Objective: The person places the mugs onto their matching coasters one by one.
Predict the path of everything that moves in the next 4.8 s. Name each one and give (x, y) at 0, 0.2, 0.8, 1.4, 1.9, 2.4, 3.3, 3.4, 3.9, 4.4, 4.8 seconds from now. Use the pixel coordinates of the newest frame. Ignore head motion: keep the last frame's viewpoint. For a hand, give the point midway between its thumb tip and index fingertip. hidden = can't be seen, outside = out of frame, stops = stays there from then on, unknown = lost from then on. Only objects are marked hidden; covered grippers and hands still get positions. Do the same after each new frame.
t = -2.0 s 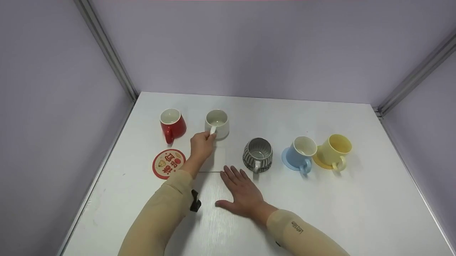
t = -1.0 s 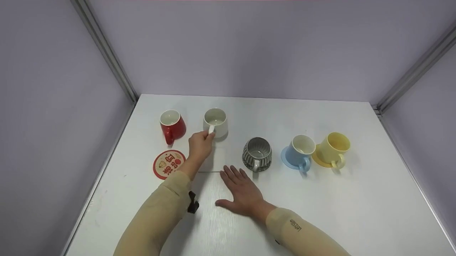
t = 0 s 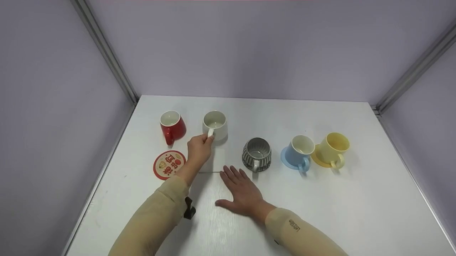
white mug: hidden (215, 125) (215, 127) (214, 129) (214, 130) (213, 132) (212, 137) (212, 138) (212, 141) (211, 144) (210, 147)

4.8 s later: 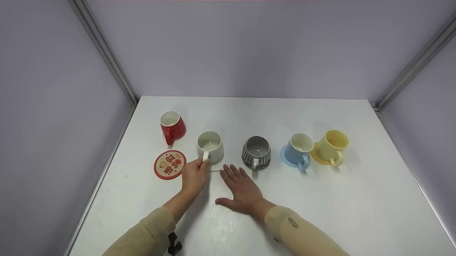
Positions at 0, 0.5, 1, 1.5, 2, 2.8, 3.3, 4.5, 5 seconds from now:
left hand: (208, 162) (208, 163) (209, 166) (209, 167) (209, 166) (209, 166) (209, 166) (183, 148) (166, 136)

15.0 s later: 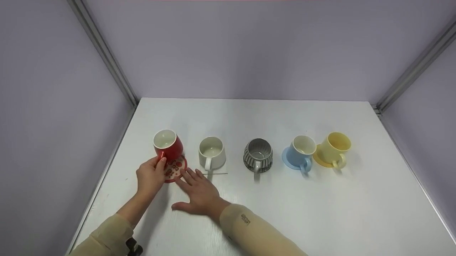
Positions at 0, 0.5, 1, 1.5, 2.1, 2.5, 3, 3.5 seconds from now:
red mug: (167, 145) (167, 151) (166, 154) (165, 156) (167, 158) stops
left hand: (163, 157) (162, 163) (160, 166) (159, 167) (161, 170) stops

